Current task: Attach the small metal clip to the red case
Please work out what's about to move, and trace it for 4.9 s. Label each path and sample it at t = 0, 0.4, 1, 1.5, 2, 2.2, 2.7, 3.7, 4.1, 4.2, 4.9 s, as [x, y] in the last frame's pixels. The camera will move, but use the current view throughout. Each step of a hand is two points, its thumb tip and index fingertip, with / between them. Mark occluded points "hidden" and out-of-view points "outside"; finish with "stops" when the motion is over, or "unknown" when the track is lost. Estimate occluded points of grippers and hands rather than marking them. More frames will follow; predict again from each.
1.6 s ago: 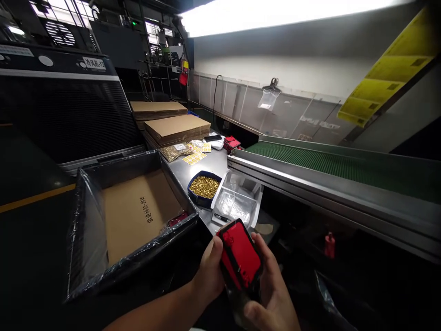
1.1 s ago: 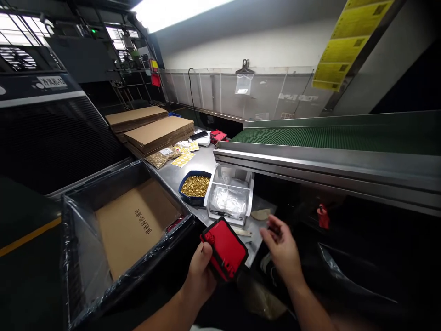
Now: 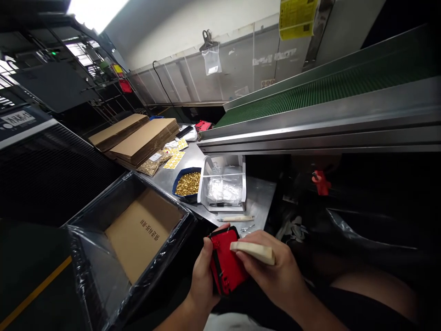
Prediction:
red and black plastic case: [227, 260] [232, 260] [235, 252] [227, 249] [226, 262] [227, 251] [232, 261] [218, 285] [209, 275] [210, 275] [212, 288]
beige wedge-shaped pad: [254, 251] [254, 266] [259, 250] [278, 201] [259, 194] stops
metal nail clipper: [247, 228] [247, 228] [247, 228] [247, 228] [247, 228] [247, 228] [247, 228] [247, 228] [249, 231] [248, 233] [237, 255]
left hand: [208, 237]/[224, 227] [213, 237]/[230, 230] [219, 227]/[236, 224] [206, 223]/[231, 220] [200, 246]/[225, 222] [236, 297]/[225, 219] [255, 325]/[234, 231] [214, 299]/[222, 245] [229, 304]/[216, 246] [230, 306]/[214, 246] [223, 312]/[217, 254]
right hand: [240, 262]/[236, 257] [242, 267]/[237, 260] [244, 252]/[239, 247] [274, 199]/[276, 200] [264, 192]/[270, 193] [254, 228]/[247, 224] [246, 283]/[240, 240] [251, 232]/[252, 228] [251, 232]/[253, 228] [250, 236]/[252, 231] [249, 263]/[247, 243]

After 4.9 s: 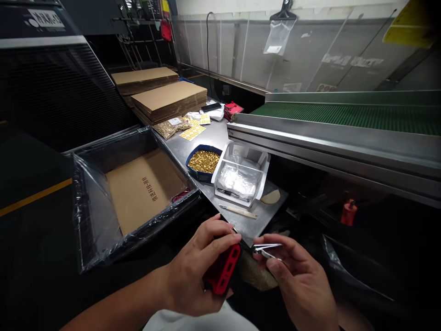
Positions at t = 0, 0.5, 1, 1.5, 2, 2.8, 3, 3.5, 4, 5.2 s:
red and black plastic case: [223, 268] [223, 271] [225, 273] [228, 273] [229, 273] [228, 269] [226, 266] [219, 276] [212, 280] [214, 275]
metal nail clipper: [267, 250] [256, 255] [256, 257] [259, 257] [256, 255] [267, 248] [271, 243] [263, 236] [276, 242] [252, 259]
left hand: [224, 292]/[240, 240] [223, 290]/[241, 241] [220, 290]/[242, 244] [219, 290]/[245, 245] [221, 290]/[248, 246] [227, 289]/[249, 241] [236, 306]/[242, 237] [229, 309]/[231, 255] [220, 269]/[220, 258] [211, 231]/[228, 245]
right hand: [266, 259]/[264, 240] [260, 263]/[260, 248] [260, 262]/[259, 251] [263, 272]/[262, 252] [262, 271]/[259, 254] [271, 262]/[271, 247] [270, 247]/[271, 234] [260, 238]/[261, 236] [265, 245]/[270, 238] [247, 260]/[247, 255]

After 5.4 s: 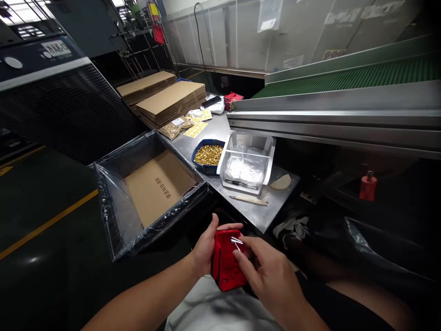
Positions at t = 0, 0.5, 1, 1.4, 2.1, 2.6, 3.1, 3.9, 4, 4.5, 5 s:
red and black plastic case: [228, 259] [228, 267] [233, 272] [235, 279] [236, 275] [239, 283] [238, 285] [257, 259] [259, 259] [263, 264] [261, 250]
metal nail clipper: [238, 244] [227, 242] [236, 241] [235, 248] [253, 260] [239, 248] [237, 247] [280, 230] [279, 230] [276, 230] [284, 230]
left hand: [217, 213]/[241, 226] [217, 215]/[243, 228] [219, 217]/[246, 231] [223, 218]/[250, 236] [222, 216]/[251, 240] [227, 218]/[253, 243] [230, 220]/[252, 249] [241, 240]/[246, 225] [250, 257]/[255, 233] [284, 301]/[266, 244] [265, 273]/[250, 239]
right hand: [241, 253]/[237, 245] [231, 250]/[227, 245] [242, 250]/[235, 240] [240, 252]/[231, 240] [257, 271]/[251, 253] [252, 256]/[237, 237] [250, 252]/[237, 238] [285, 233]/[272, 236] [286, 231]/[271, 235] [282, 231]/[270, 239] [286, 227]/[276, 229]

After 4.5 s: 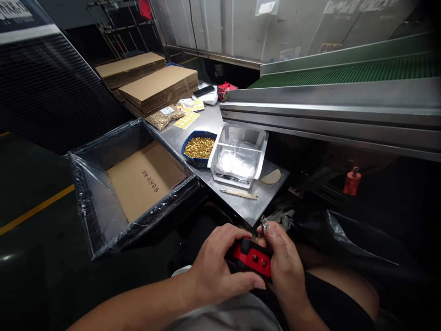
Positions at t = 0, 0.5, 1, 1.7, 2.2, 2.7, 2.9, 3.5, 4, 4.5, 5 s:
red and black plastic case: [251, 259] [249, 245] [248, 257] [247, 268] [246, 266] [258, 255] [259, 256] [255, 257] [252, 244] [248, 244] [238, 238]
metal nail clipper: [265, 225] [272, 225] [267, 228] [259, 228] [253, 232] [281, 221] [281, 223] [293, 227] [327, 245] [260, 212] [248, 204]
left hand: [270, 296]/[254, 239] [252, 269]/[239, 235] [249, 236]/[239, 251] [254, 241]/[238, 258] [243, 222]/[242, 250] [242, 232]/[235, 249] [242, 229]/[235, 245] [266, 277]/[258, 232] [262, 275]/[253, 224] [251, 269]/[251, 218] [236, 256]/[232, 202]
right hand: [270, 226]/[258, 234] [274, 221]/[265, 223] [271, 225]/[261, 228] [262, 226]/[256, 232] [256, 227]/[251, 234] [285, 219]/[273, 224] [285, 223]/[272, 228] [298, 233]/[278, 228] [334, 250]/[310, 244] [259, 213]/[260, 210] [267, 216]/[256, 205]

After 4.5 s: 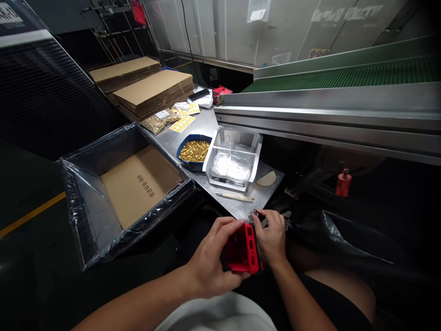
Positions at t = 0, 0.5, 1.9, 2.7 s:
red and black plastic case: [243, 250] [233, 243] [225, 241] [227, 246]
metal nail clipper: [256, 215] [244, 208] stops
left hand: [247, 275]/[245, 223] [230, 263]/[227, 207] [212, 210]/[221, 214] [196, 211]/[228, 210]
right hand: [255, 217]/[257, 213] [263, 220]/[252, 208] [235, 264]/[242, 225] [246, 241]/[212, 285]

